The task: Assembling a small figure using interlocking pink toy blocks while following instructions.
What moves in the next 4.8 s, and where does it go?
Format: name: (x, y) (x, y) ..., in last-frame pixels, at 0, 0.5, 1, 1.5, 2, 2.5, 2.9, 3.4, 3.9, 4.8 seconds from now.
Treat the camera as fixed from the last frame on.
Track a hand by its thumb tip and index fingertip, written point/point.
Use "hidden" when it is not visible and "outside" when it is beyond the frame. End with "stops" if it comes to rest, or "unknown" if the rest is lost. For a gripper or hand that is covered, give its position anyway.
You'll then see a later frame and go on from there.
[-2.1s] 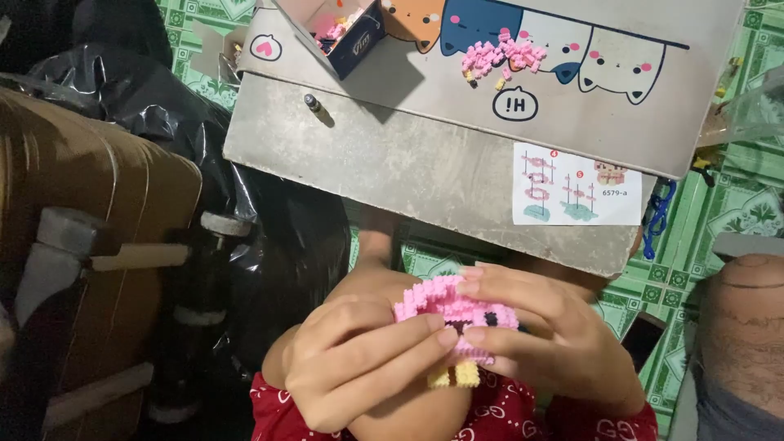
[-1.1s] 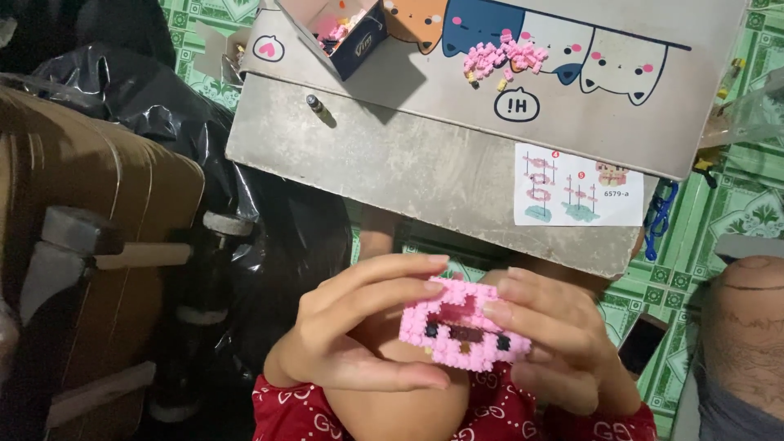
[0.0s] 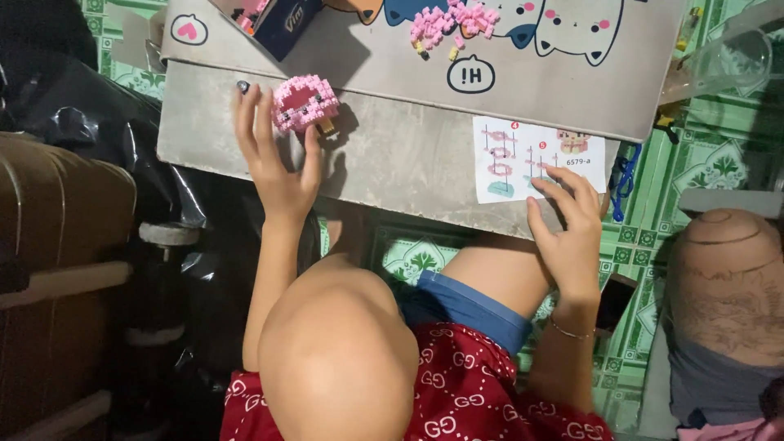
pink block figure with yellow legs: (305, 105) (282, 97) stops
tiny pink block: hidden hidden hidden hidden hidden hidden hidden (528, 157) (482, 181) (449, 169)
left hand: (309, 124)/(278, 94) (429, 72)/(425, 42) (458, 39)/(460, 23) (465, 41)/(463, 41) (408, 35)/(418, 23) (420, 29)/(418, 35) (444, 51)/(450, 57) (459, 87)/(465, 90) (434, 158)/(440, 156) (440, 175)/(440, 166)
right hand: (531, 201)/(534, 181) (552, 104)/(551, 83) (485, 41)/(488, 11) (489, 49)/(486, 40) (491, 50)/(485, 37) (493, 41)/(485, 33) (517, 111)/(516, 100) (529, 160)/(535, 152) (482, 181)/(489, 181) (451, 176)/(454, 165)

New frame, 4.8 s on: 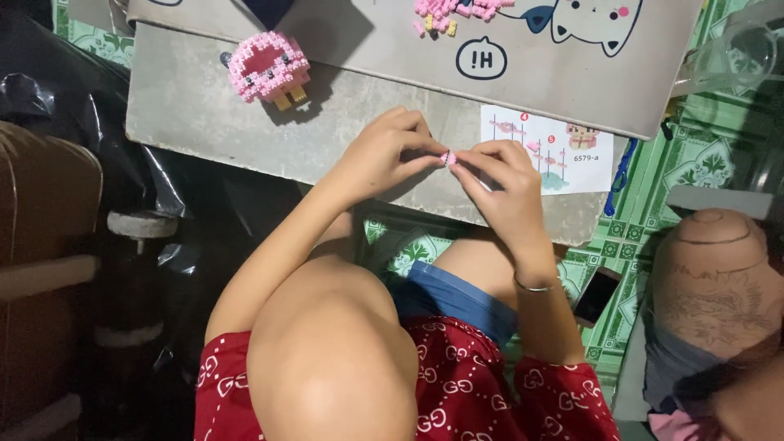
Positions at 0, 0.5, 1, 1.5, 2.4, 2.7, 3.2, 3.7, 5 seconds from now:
tiny pink block: (533, 146) (533, 146) (533, 146) (533, 146) (452, 159) hidden hidden hidden hidden
tiny pink block: hidden hidden hidden hidden hidden hidden hidden (480, 6) (461, 169)
right hand: (453, 165)/(458, 154) (448, 163)/(452, 153) (448, 162)/(450, 158) (549, 153)/(530, 137) (455, 165)/(454, 155) (453, 164)/(454, 155) (451, 163)/(451, 162) (481, 14)/(483, 14) (465, 175)/(462, 173)

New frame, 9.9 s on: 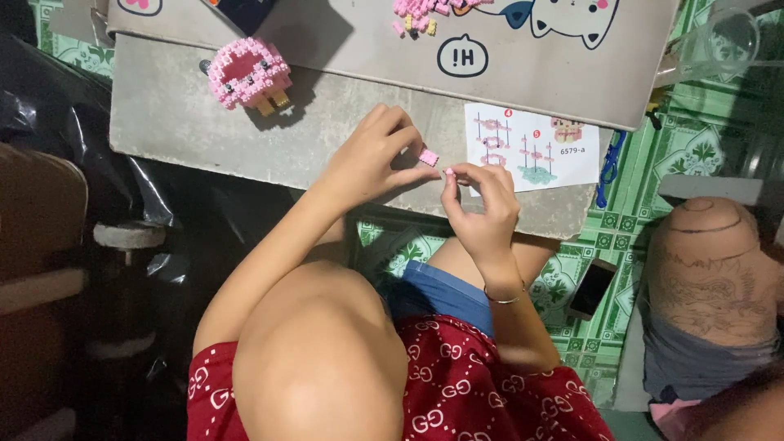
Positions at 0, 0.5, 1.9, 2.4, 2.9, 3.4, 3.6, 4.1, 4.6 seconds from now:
small pink block strip: (429, 157) (433, 164) (434, 166) (430, 167) (436, 166) (429, 165) (433, 174) (430, 178) (433, 171)
left hand: (437, 175)/(418, 153) (432, 173)/(426, 159) (430, 173)/(423, 163) (429, 173)/(422, 163) (430, 174)/(424, 163) (394, 53)/(399, 38) (400, 37)/(394, 35) (402, 50)/(403, 35) (404, 162)/(407, 156)
right hand: (450, 176)/(453, 169) (447, 168)/(446, 164) (448, 171)/(444, 165) (444, 172)/(443, 171) (457, 174)/(448, 161) (436, 172)/(435, 163) (436, 180)/(437, 174) (428, 182)/(430, 173) (433, 176)/(433, 165)

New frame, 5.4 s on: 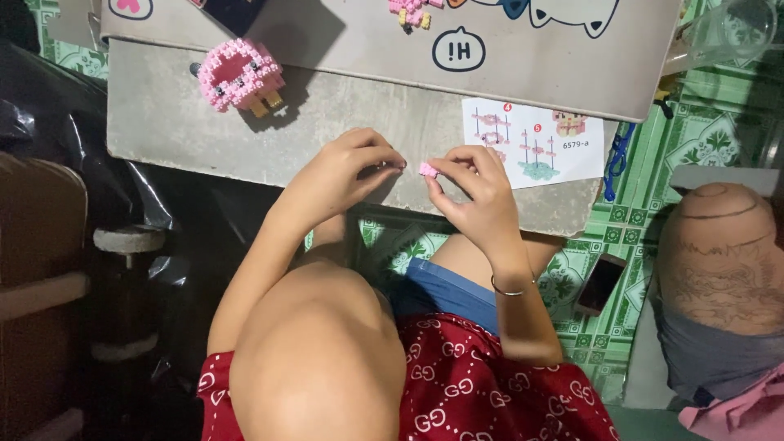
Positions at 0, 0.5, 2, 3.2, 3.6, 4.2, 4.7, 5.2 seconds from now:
tiny pink block: (402, 165) (422, 163) (420, 163) hidden hidden hidden hidden hidden
left hand: (396, 172)/(401, 167) (416, 168)/(421, 160) (414, 167)/(419, 161) (410, 172)/(415, 162) (306, 204)/(308, 197) (434, 186)/(437, 168) (424, 199)/(439, 143) (429, 196)/(439, 154)
right hand: (429, 175)/(431, 164) (430, 176)/(431, 165) (429, 177)/(430, 165) (429, 175)/(427, 163) (481, 150)/(485, 121) (486, 12)/outside (530, 62)/(524, 46) (524, 74)/(520, 60)

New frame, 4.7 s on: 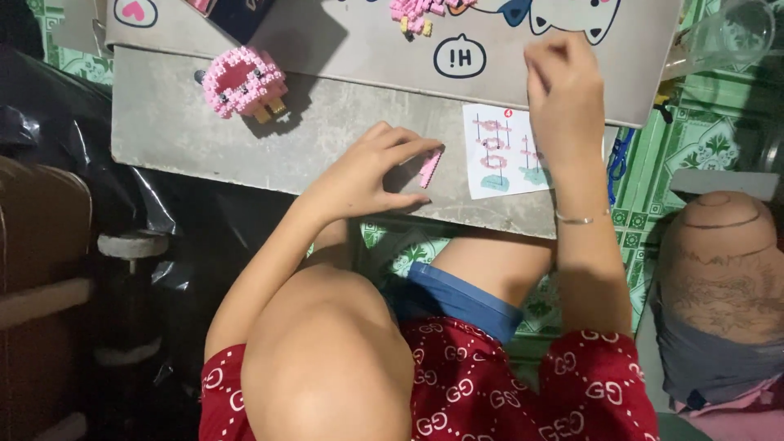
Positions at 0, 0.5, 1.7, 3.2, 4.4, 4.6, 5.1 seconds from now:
tiny pink block: hidden (522, 69) (440, 154) hidden hidden hidden hidden
tiny pink block: hidden hidden hidden (492, 20) hidden hidden (442, 161)
left hand: (427, 201)/(441, 145) (432, 197)/(441, 156) (429, 197)/(427, 159) (430, 198)/(431, 160) (421, 177)/(436, 145) (423, 163)/(428, 150) (423, 163)/(428, 154)
right hand: (532, 64)/(525, 49) (526, 76)/(522, 63) (442, 161)/(442, 151) (493, 25)/(493, 8) (525, 91)/(520, 84) (474, 147)/(471, 143) (450, 165)/(445, 164)

